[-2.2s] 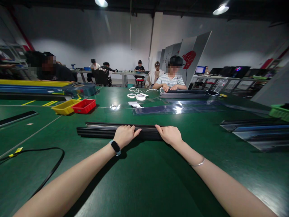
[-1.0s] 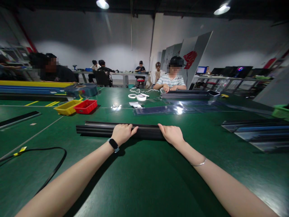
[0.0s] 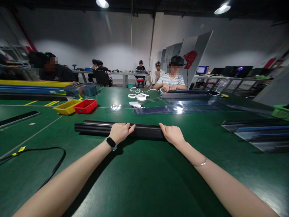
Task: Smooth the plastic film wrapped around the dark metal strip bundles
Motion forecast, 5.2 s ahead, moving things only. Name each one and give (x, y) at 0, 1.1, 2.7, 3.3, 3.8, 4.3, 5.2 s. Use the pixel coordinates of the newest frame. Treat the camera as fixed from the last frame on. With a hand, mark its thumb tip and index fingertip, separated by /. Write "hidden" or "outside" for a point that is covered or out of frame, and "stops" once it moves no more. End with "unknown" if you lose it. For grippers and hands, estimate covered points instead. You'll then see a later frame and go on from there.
dark metal strip bundle: (128, 130) (126, 131) (130, 126) (135, 126) (134, 128) (135, 128) (139, 129)
left hand: (135, 126)/(128, 130) (134, 128)/(129, 132) (135, 126)/(133, 130) (139, 125)/(136, 129) (156, 135)/(150, 131) (157, 136)/(153, 132) (148, 135)/(146, 132)
right hand: (160, 126)/(164, 129) (156, 130)/(160, 135) (155, 127)/(155, 132) (160, 126)/(160, 132) (163, 135)/(163, 130) (161, 134)/(159, 132) (156, 136)/(154, 130)

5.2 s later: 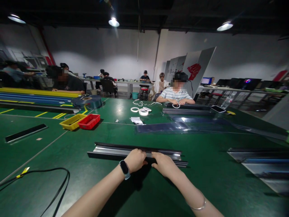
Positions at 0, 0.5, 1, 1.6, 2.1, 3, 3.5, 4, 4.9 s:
dark metal strip bundle: (138, 155) (146, 156) (152, 156) (156, 156) (162, 156) (169, 157) (171, 158) (176, 157) (179, 148)
left hand: (147, 163)/(145, 159) (150, 165)/(149, 159) (153, 164)/(151, 159) (151, 163)/(149, 159) (148, 164)/(146, 160) (148, 164)/(144, 160) (150, 166)/(147, 159) (148, 168)/(146, 159) (146, 155)/(146, 151)
right hand: (155, 165)/(153, 157) (161, 166)/(159, 162) (157, 164)/(153, 159) (157, 166)/(152, 157) (163, 164)/(159, 159) (162, 165)/(159, 161) (154, 164)/(150, 157) (153, 164)/(152, 156) (155, 153)/(155, 150)

